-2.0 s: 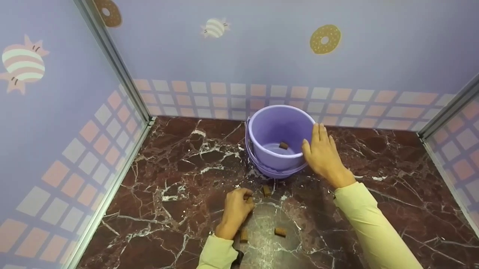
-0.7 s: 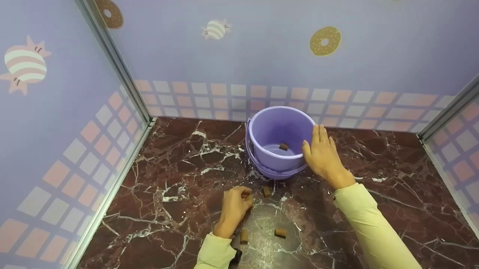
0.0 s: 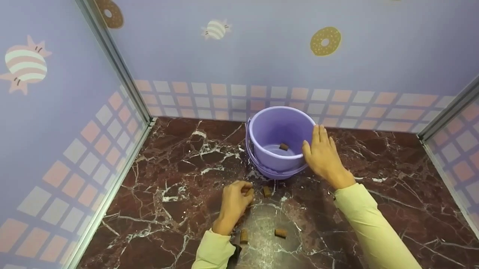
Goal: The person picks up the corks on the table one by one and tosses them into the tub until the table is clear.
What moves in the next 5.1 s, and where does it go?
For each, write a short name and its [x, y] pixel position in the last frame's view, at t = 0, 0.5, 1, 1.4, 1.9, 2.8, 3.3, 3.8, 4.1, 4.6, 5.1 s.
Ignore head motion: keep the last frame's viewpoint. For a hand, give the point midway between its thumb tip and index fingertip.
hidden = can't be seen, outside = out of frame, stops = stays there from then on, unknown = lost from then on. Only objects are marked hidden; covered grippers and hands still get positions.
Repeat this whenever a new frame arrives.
brown cork: [245, 191] [246, 186] [246, 182] [245, 180] [246, 176] [246, 166] [246, 159] [247, 151] [248, 146] [251, 141] [256, 136]
left hand: [249, 187] [249, 182] [250, 179] [250, 176] [249, 172] [249, 162] [250, 154] [251, 147] [252, 142] [256, 136] [260, 132]

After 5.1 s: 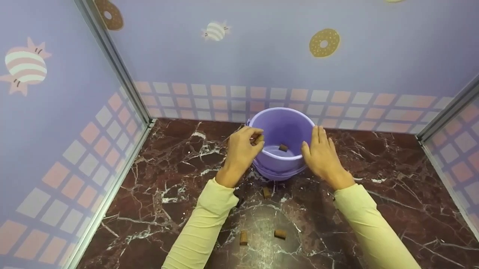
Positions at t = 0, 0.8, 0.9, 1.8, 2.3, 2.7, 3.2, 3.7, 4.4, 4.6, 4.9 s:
brown cork: [255, 137] [262, 134] [262, 134] [264, 133] [265, 131] [273, 142] [284, 155] stops
left hand: [260, 133] [266, 130] [266, 130] [267, 128] [268, 128] [268, 128] [267, 130] [265, 132] [262, 139] [261, 141] [258, 148]

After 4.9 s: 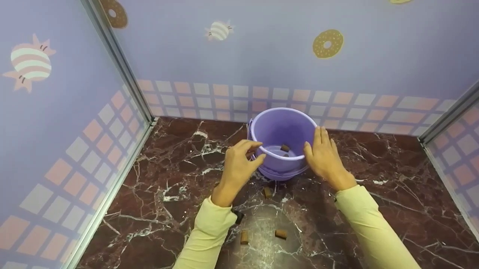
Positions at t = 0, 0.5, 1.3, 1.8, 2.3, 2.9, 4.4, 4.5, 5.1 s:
left hand: [260, 147] [253, 157] [246, 169] [239, 179] [236, 189] [233, 200] [241, 221] [241, 222] [243, 224]

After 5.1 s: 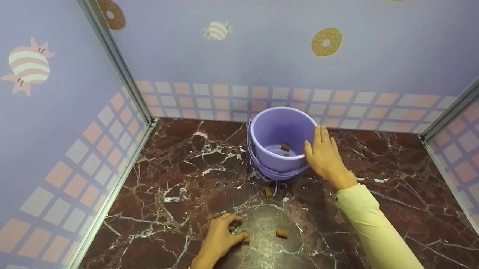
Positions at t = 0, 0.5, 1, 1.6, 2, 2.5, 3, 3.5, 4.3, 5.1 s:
brown cork: [246, 238] [246, 238] [248, 235] [247, 233] [246, 233] [247, 231] [248, 225] [250, 221] [251, 212] [249, 202]
left hand: [244, 225] [245, 227] [247, 229] [246, 228] [246, 230] [248, 228] [248, 222] [250, 218] [250, 209] [248, 199]

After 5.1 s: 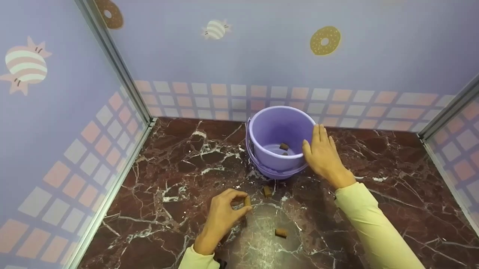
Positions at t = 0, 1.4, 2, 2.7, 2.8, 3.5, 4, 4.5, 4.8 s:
brown cork: [248, 201] [251, 189] [251, 182] [253, 172] [253, 171] [258, 160] [259, 154] [261, 147] [261, 144]
left hand: [247, 198] [250, 185] [250, 179] [252, 170] [253, 169] [257, 157] [259, 151] [260, 144] [260, 142]

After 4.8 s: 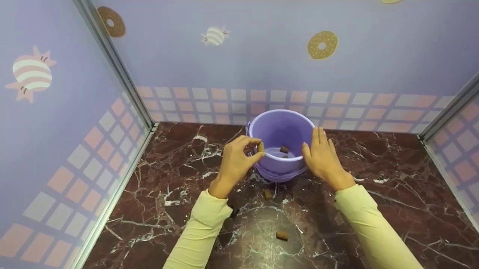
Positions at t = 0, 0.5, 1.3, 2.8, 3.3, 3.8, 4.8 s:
brown cork: [261, 147] [263, 143] [265, 140] [265, 136] hidden hidden hidden
left hand: [260, 145] [261, 141] [264, 138] stops

